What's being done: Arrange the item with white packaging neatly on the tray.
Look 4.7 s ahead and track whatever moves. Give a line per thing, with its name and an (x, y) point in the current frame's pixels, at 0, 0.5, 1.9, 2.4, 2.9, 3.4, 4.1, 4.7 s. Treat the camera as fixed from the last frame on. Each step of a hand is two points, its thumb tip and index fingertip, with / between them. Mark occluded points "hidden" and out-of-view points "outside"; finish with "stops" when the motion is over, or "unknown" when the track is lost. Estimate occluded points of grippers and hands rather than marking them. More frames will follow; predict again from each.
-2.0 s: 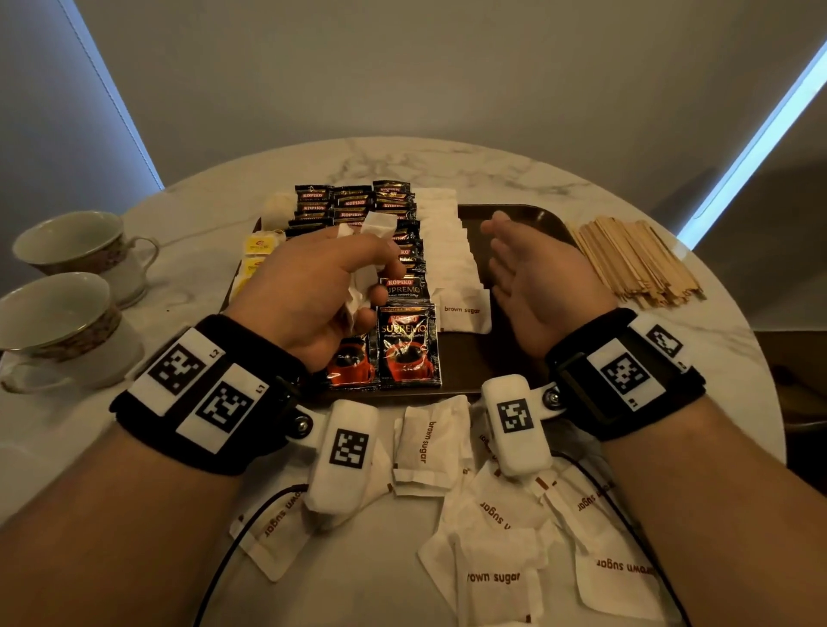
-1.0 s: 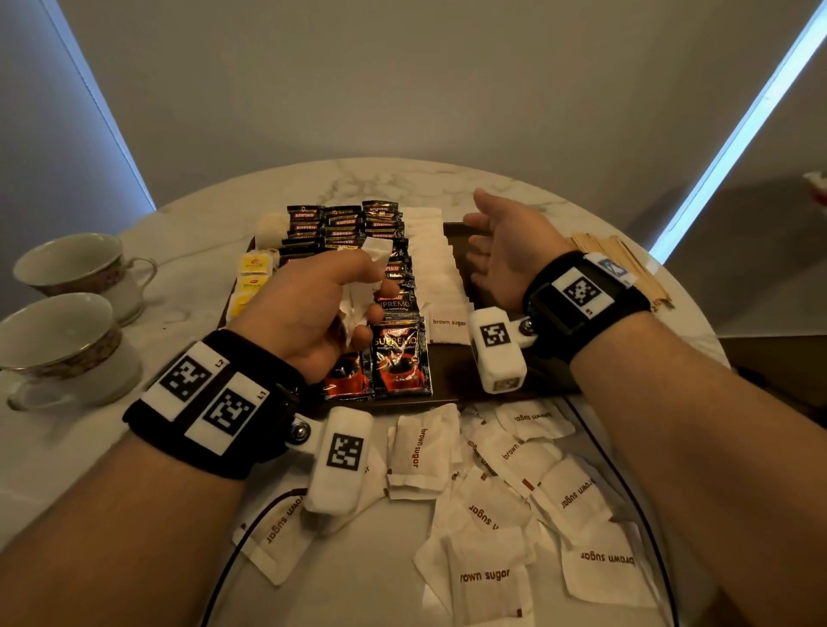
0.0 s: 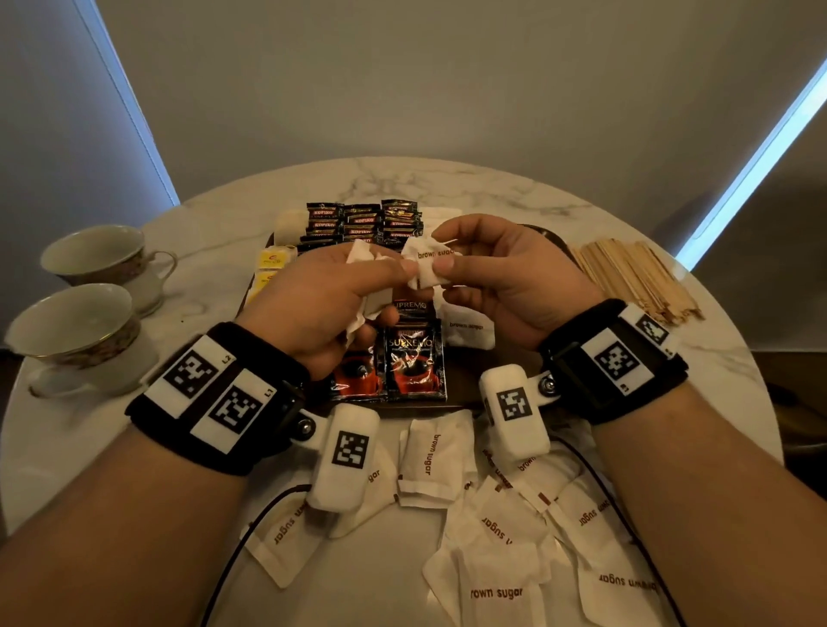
white brown sugar packet: (429, 261) (438, 280) (466, 338) (460, 340) (469, 345) stops
left hand: (411, 263)/(411, 265) (413, 275)/(405, 278) (405, 265)/(400, 266) (398, 281)/(401, 267) (393, 281)/(397, 270) (371, 295)/(393, 269) (381, 290)/(386, 252) (425, 294)/(425, 273)
right hand: (441, 265)/(436, 239) (437, 270)/(429, 257) (482, 326)/(469, 318) (461, 303)/(448, 310) (487, 269)/(470, 251) (478, 232)/(469, 225) (420, 303)/(423, 289) (432, 253)/(427, 263)

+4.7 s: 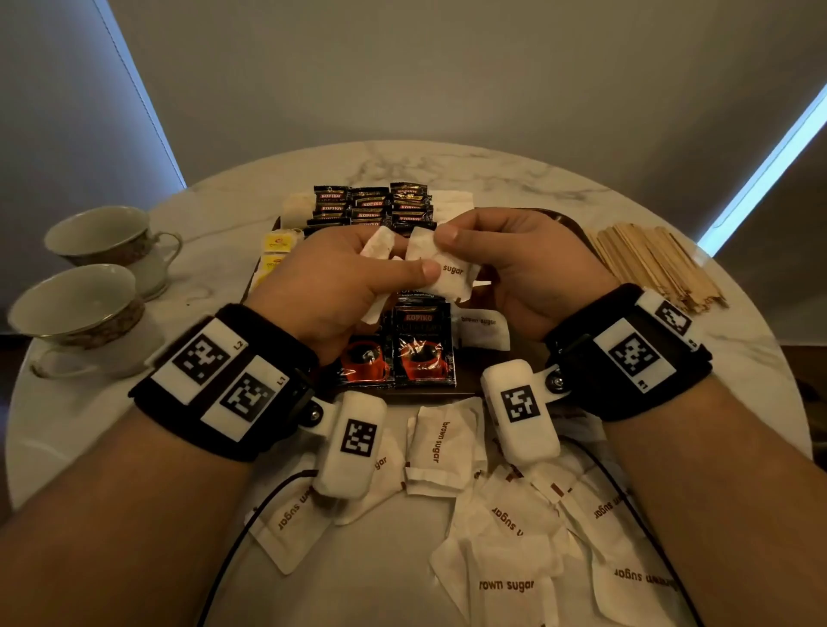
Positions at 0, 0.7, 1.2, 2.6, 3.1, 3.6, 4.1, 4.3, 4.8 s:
small bunch of white sugar packets: (377, 269) (363, 259) (372, 267) (378, 272) (373, 248) (376, 242) (376, 241) (371, 238) (369, 234)
white brown sugar packet: (442, 265) (425, 250) (441, 264) (481, 340) (481, 340) (481, 340) (481, 340) hidden hidden
white brown sugar packet: hidden hidden hidden hidden (422, 249) (428, 257) (468, 311) (482, 341) (482, 348)
left hand: (435, 276)/(435, 254) (399, 218)/(402, 232) (418, 237)/(416, 250) (373, 273)/(387, 246) (385, 275)/(397, 227) (425, 277)/(424, 249) (425, 276)/(416, 259) (414, 268)/(410, 259) (411, 256)/(407, 251)
right hand: (442, 233)/(437, 244) (442, 278)/(446, 269) (454, 254)/(447, 250) (447, 269)/(449, 286) (433, 254)/(448, 247) (442, 230)/(443, 226) (478, 297)/(469, 293) (490, 331)/(479, 326) (490, 330)/(482, 324)

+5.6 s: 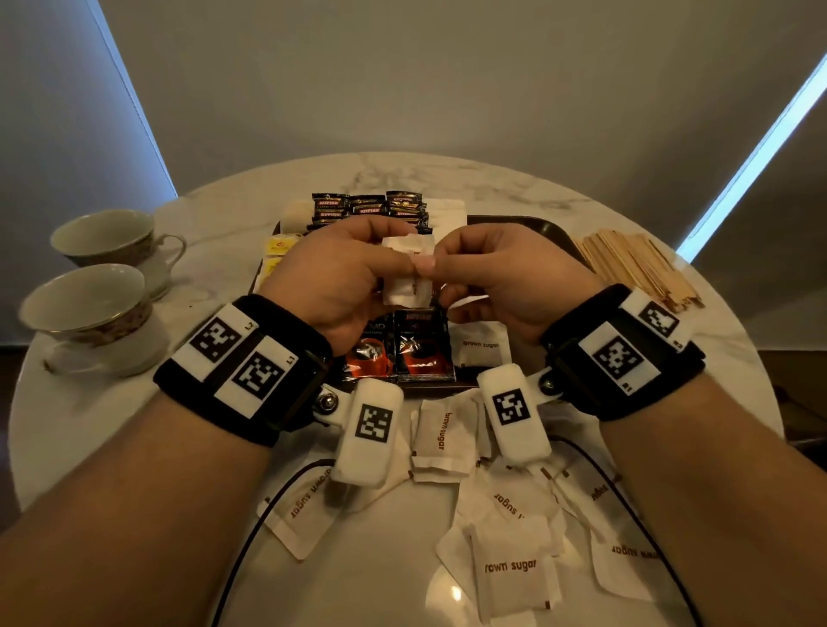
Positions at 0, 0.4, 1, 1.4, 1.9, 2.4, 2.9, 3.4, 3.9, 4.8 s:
white brown sugar packet: (408, 270) (413, 282) (452, 266) (453, 266) (483, 354) (476, 355) stops
white brown sugar packet: hidden hidden hidden hidden hidden hidden hidden (367, 283) (362, 281) (367, 259)
left hand: (425, 264)/(416, 232) (431, 242)/(422, 243) (443, 274)/(432, 275) (451, 277)/(428, 272) (418, 246)/(410, 252) (415, 242)/(408, 251) (416, 242)/(409, 253) (406, 241)/(402, 246) (385, 245)/(393, 245) (366, 267)/(375, 214)
right hand: (418, 263)/(428, 270) (423, 279)/(425, 278) (453, 246)/(459, 239) (469, 263)/(466, 257) (497, 348)/(493, 341) (487, 322)/(474, 321) (497, 325)/(483, 336) (508, 274)/(489, 279) (502, 239)/(505, 255) (485, 194)/(481, 229)

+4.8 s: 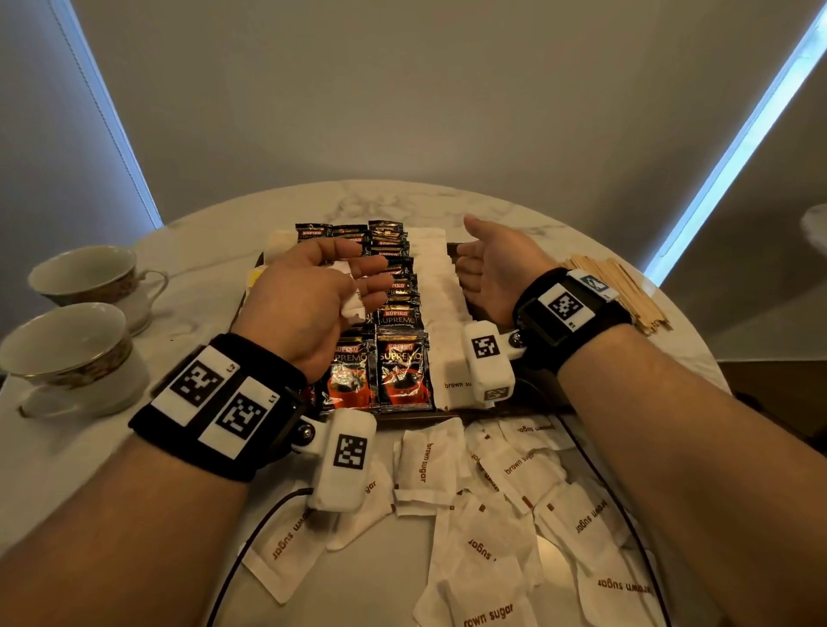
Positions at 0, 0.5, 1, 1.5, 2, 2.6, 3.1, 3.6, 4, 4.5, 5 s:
white brown sugar packet: (349, 292) (345, 292) (382, 266) (391, 259) (382, 253) (427, 219) (462, 246) (463, 246) (465, 249) stops
large bunch of white sugar packets: hidden hidden hidden hidden hidden hidden hidden hidden hidden (361, 502) (380, 486)
left hand: (348, 300)/(356, 250) (346, 266)/(359, 249) (373, 260)/(354, 237) (387, 269)/(357, 250) (375, 268)/(379, 234) (368, 274)/(361, 232) (342, 256)/(331, 223) (338, 258)/(330, 230) (359, 256)/(362, 248) (315, 574)/(380, 443) (365, 519)/(352, 493)
right hand: (462, 226)/(460, 258) (449, 202)/(452, 230) (389, 252)/(384, 257) (397, 250)/(409, 222) (405, 247)/(400, 255) (443, 224)/(443, 218) (482, 249)/(484, 246) (465, 242)/(460, 248) (406, 320)/(401, 301) outside/(381, 482) (411, 509)/(377, 438)

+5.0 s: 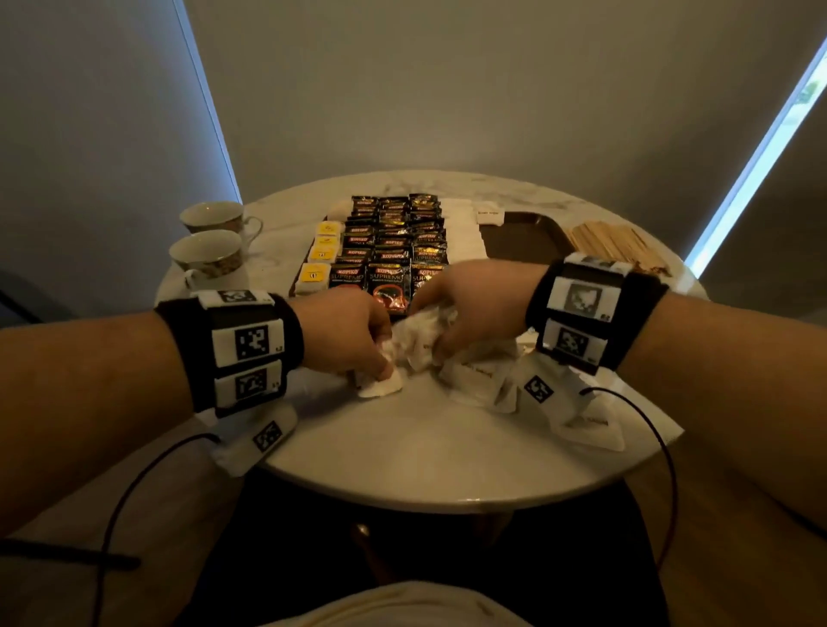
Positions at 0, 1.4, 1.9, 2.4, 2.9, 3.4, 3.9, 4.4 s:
large bunch of white sugar packets: (407, 349) (402, 210) (413, 214) (402, 204) stops
white brown sugar packet: hidden (442, 205) (444, 216) (449, 195) (445, 193) (496, 179) (492, 214) (483, 214)
left hand: (396, 368)/(388, 353) (417, 198)/(416, 197) (435, 191)/(436, 203) (432, 178)/(426, 190) (436, 207)/(431, 198) (423, 198)/(424, 200) stops
right hand: (428, 360)/(407, 322) (453, 198)/(451, 189) (442, 209)/(443, 203) (448, 198)/(448, 189) (448, 190)/(445, 191) (505, 199)/(504, 193) (507, 219)/(505, 216) (490, 215)/(487, 216)

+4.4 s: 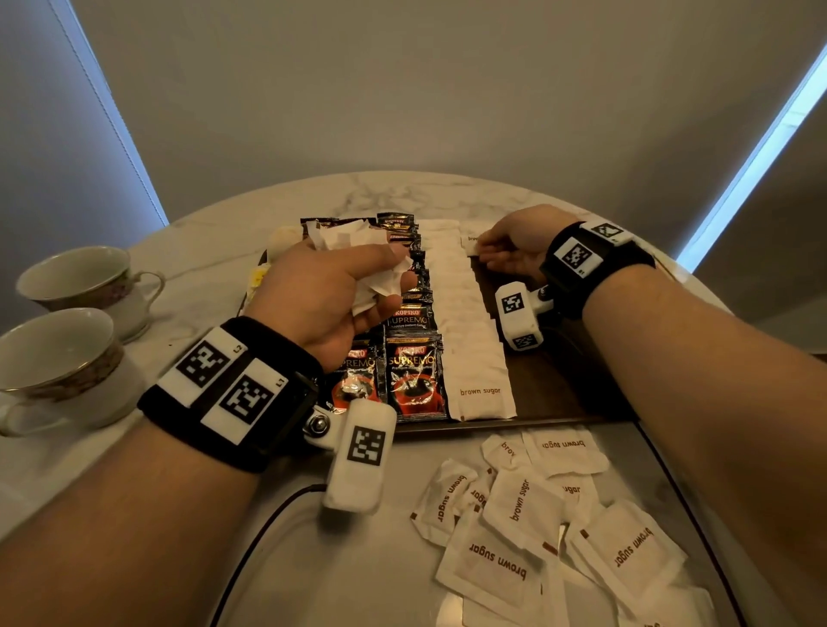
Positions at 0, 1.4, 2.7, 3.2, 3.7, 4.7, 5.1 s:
large bunch of white sugar packets: (364, 259) (372, 265) (348, 249) (345, 256) (347, 255) (371, 259) (363, 247)
white brown sugar packet: hidden (437, 243) (422, 245) (501, 226) (484, 242) hidden hidden
white brown sugar packet: hidden hidden hidden hidden hidden (406, 272) (418, 242)
left hand: (400, 247)/(397, 245) (426, 241)/(412, 245) (399, 248)/(380, 237) (392, 246)/(377, 241) (390, 245)/(374, 237) (408, 253)/(405, 250) (405, 249)/(389, 236)
right hand: (485, 243)/(480, 244) (427, 255)/(422, 242) (442, 249)/(440, 243) (523, 235)/(518, 233) (510, 250)/(503, 245) (443, 214)/(440, 222) (417, 223)/(431, 224)

